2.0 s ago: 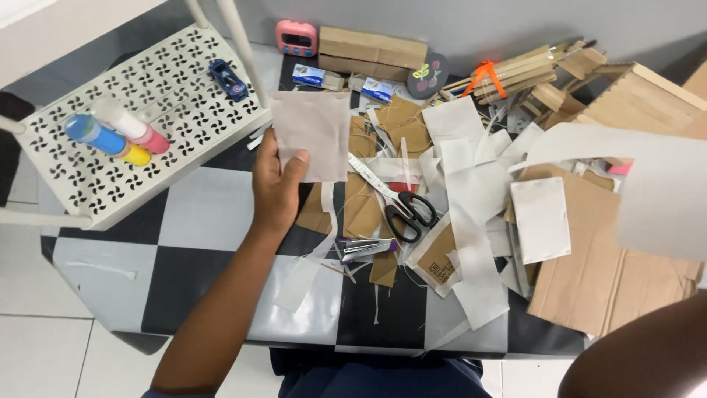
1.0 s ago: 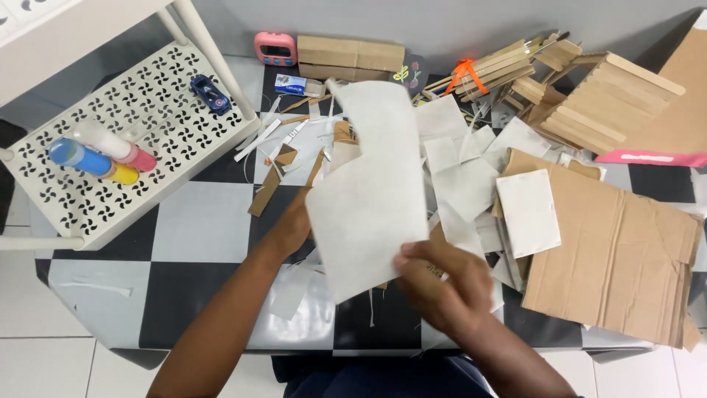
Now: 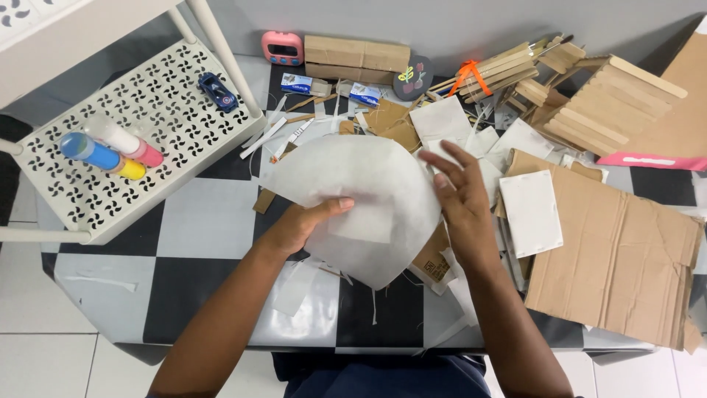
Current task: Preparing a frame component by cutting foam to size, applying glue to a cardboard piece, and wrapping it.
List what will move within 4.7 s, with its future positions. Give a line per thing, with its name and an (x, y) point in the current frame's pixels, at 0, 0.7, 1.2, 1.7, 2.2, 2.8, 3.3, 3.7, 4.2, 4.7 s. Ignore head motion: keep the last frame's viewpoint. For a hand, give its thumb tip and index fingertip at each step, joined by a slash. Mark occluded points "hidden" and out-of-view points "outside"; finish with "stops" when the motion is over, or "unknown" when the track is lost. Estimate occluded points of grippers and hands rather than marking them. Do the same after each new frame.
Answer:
small printed cardboard piece with white backing: (362, 219) (379, 180) (390, 152) (365, 180) (365, 172) (361, 179) (372, 191) (373, 184) stops
large white foam sheet: (365, 199) (355, 182) (326, 153) (336, 141) (343, 129) (344, 135) (336, 153) (324, 163) (328, 159) (334, 161)
left hand: (354, 209)/(361, 192) (350, 194)/(350, 170) (299, 147)/(301, 154) (327, 175)/(327, 168) (357, 188)/(349, 176) (334, 179)/(329, 193) (333, 178)/(324, 202) (332, 191)/(331, 203) (333, 197)/(337, 196) (334, 196)/(339, 197)
right hand: (443, 179)/(445, 148) (390, 205)/(396, 164) (402, 192)/(397, 182) (394, 193)/(402, 168) (392, 195)/(395, 173) (392, 195)/(398, 172) (400, 196)/(410, 160) (411, 186)/(421, 175) (403, 188)/(413, 161) (404, 187)/(408, 158)

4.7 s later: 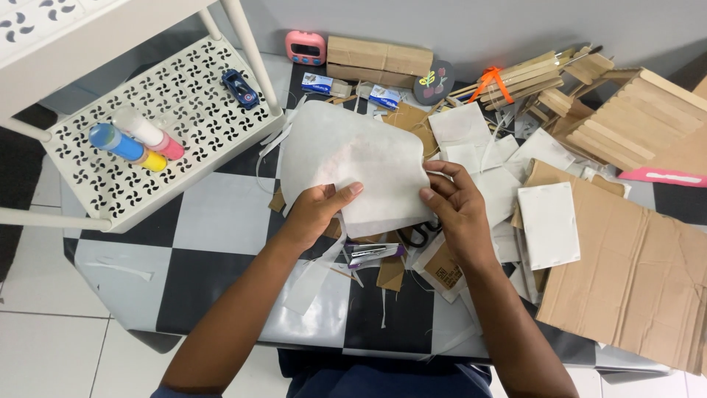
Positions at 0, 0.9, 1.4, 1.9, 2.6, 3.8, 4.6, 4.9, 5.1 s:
small printed cardboard piece with white backing: (386, 188) (388, 200) (388, 203) (425, 186) (426, 200) (466, 133) (358, 238) (365, 247) (365, 245)
large white foam sheet: (351, 163) (351, 165) (351, 165) (337, 153) (357, 168) (362, 193) (363, 186) (368, 190) (376, 189)
left hand: (350, 197)/(353, 198) (354, 190)/(362, 195) (355, 194)/(362, 197) (334, 163)/(347, 168) (368, 188)/(365, 183) (341, 215)/(344, 200) (351, 238)/(341, 202) (357, 251)/(351, 212) (359, 256)/(352, 216)
right hand: (422, 192)/(427, 163) (420, 199)/(429, 160) (420, 199)/(430, 162) (441, 184)/(456, 158) (454, 181)/(448, 176) (474, 140)/(491, 137) (397, 243)/(409, 216) (396, 248)/(405, 210) (394, 248)/(414, 209)

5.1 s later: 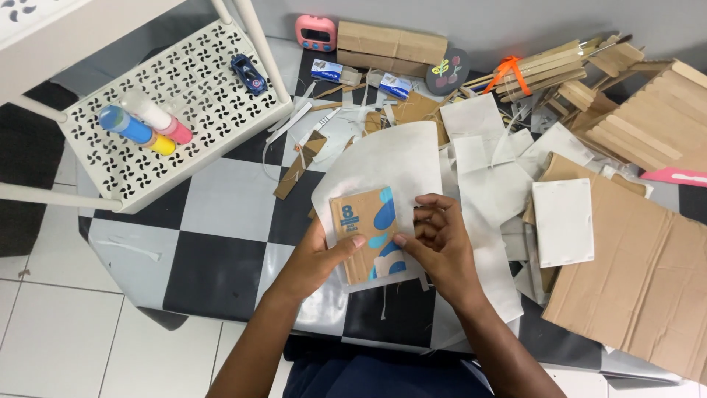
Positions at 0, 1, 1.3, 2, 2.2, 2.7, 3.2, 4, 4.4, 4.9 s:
small printed cardboard piece with white backing: (368, 235) (377, 232) (372, 232) (374, 232) (375, 232) (378, 229) (380, 227) (339, 212) (345, 237) (367, 241)
large white foam sheet: (381, 179) (408, 173) (388, 173) (390, 171) (395, 171) (399, 172) (400, 170) (348, 162) (388, 182) (399, 190)
left hand: (361, 246)/(356, 206) (371, 255)/(371, 221) (367, 254)/(367, 221) (365, 247)/(366, 219) (367, 246)/(368, 218) (370, 241)/(372, 215) (372, 242)/(372, 213) (332, 231)/(330, 202) (337, 251)/(339, 219) (359, 257)/(356, 210)
right hand: (397, 240)/(419, 201) (399, 218)/(401, 198) (395, 212)/(390, 201) (387, 211)/(388, 203) (391, 212)/(391, 201) (395, 219)/(397, 203) (398, 215)/(398, 197) (403, 224)/(413, 171) (411, 214)/(415, 187) (384, 228)/(399, 222)

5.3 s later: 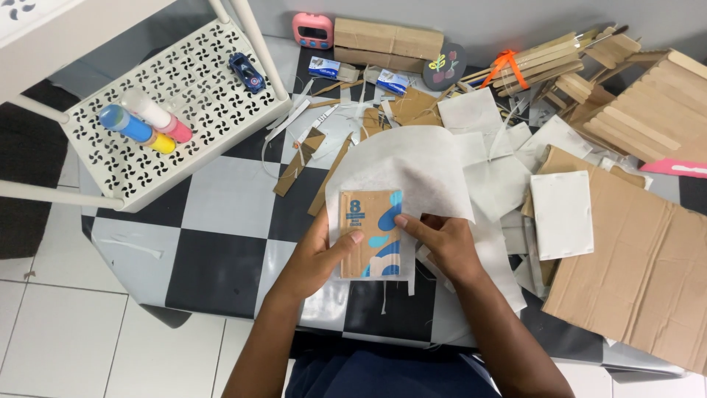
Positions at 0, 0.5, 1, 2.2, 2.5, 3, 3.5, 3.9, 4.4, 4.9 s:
small printed cardboard piece with white backing: (370, 234) (367, 233) (354, 221) (358, 220) (358, 220) (357, 221) (355, 225) (355, 228) (357, 227) (363, 228)
large white foam sheet: (398, 182) (393, 178) (375, 169) (374, 169) (373, 170) (370, 169) (360, 171) (351, 171) (346, 173) (342, 170)
left hand: (360, 238)/(355, 193) (357, 238)/(351, 191) (343, 229)/(331, 182) (348, 229)/(334, 182) (347, 226)/(334, 180) (347, 227)/(331, 179) (346, 230)/(334, 183) (350, 235)/(338, 187) (353, 231)/(351, 197) (361, 231)/(359, 198)
right hand: (380, 214)/(395, 220) (380, 214)/(390, 204) (385, 233)/(384, 199) (389, 225)/(391, 194) (389, 227)/(390, 194) (391, 226)/(392, 198) (389, 230)/(390, 203) (391, 233)/(393, 208) (390, 232)/(393, 210) (386, 229)/(384, 205)

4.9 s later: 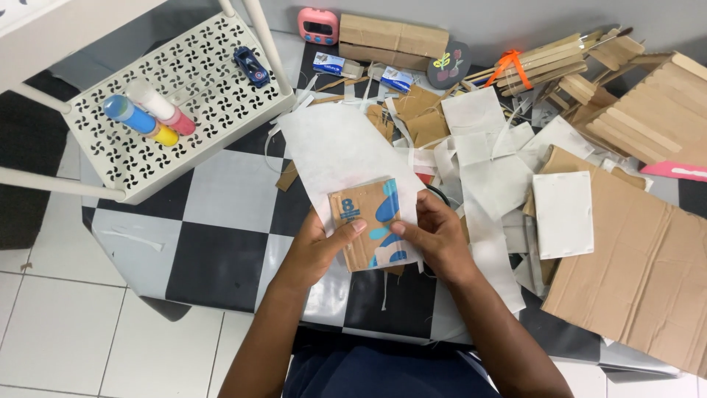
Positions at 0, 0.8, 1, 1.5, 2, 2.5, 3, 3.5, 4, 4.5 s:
small printed cardboard piece with white backing: (368, 224) (371, 221) (371, 221) (374, 222) (373, 222) (371, 225) (366, 213) (354, 163) (346, 159) (344, 155)
large white foam sheet: (348, 166) (363, 165) (362, 165) (366, 165) (365, 165) (363, 168) (390, 162) (371, 110) (359, 105) (337, 102)
black-handled scissors: (435, 197) (435, 197) (435, 197) (435, 197) (435, 197) (435, 197) (435, 197) (411, 196) (418, 204) (458, 209)
left hand: (366, 227)/(364, 194) (361, 229)/(361, 193) (361, 226)/(361, 191) (367, 229)/(368, 195) (367, 228)/(368, 195) (368, 226)/(368, 195) (361, 211)/(364, 181) (348, 154)/(341, 135) (343, 152)/(334, 128) (340, 143)/(331, 112)
right hand: (390, 226)/(388, 202) (393, 218)/(396, 203) (393, 220)/(396, 203) (397, 217)/(404, 197) (398, 216)/(401, 194) (398, 223)/(401, 198) (424, 193)/(423, 182) (420, 206)/(423, 185) (415, 228)/(425, 203) (458, 246)/(457, 203)

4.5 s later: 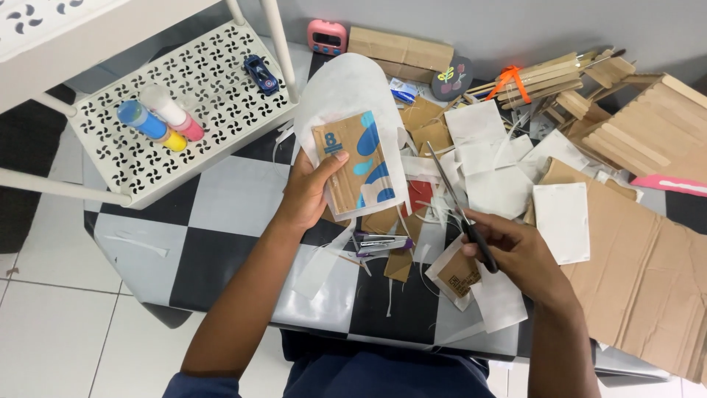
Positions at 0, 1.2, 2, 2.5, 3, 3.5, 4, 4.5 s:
small printed cardboard piece with white backing: (355, 163) (347, 195) (352, 209) (352, 212) (353, 216) (355, 216) (380, 238) (387, 243)
large white foam sheet: (349, 111) (306, 171) (310, 191) (314, 191) (314, 193) (317, 192) (364, 178) (386, 187)
black-handled scissors: (463, 216) (420, 244) (413, 239) (413, 239) (416, 234) (417, 231) (478, 212) (466, 208)
left hand: (352, 151)/(341, 120) (332, 200)/(303, 170) (335, 218)/(310, 190) (336, 220)/(310, 192) (338, 222)/(313, 194) (339, 222)/(317, 192) (376, 236)/(373, 201) (384, 240)/(392, 217)
right hand: (463, 252)/(461, 210) (430, 296)/(397, 254) (415, 284)/(389, 258) (415, 282)/(390, 251) (414, 279)/(392, 237) (413, 273)/(396, 250) (449, 256)/(450, 209) (423, 239)/(442, 207)

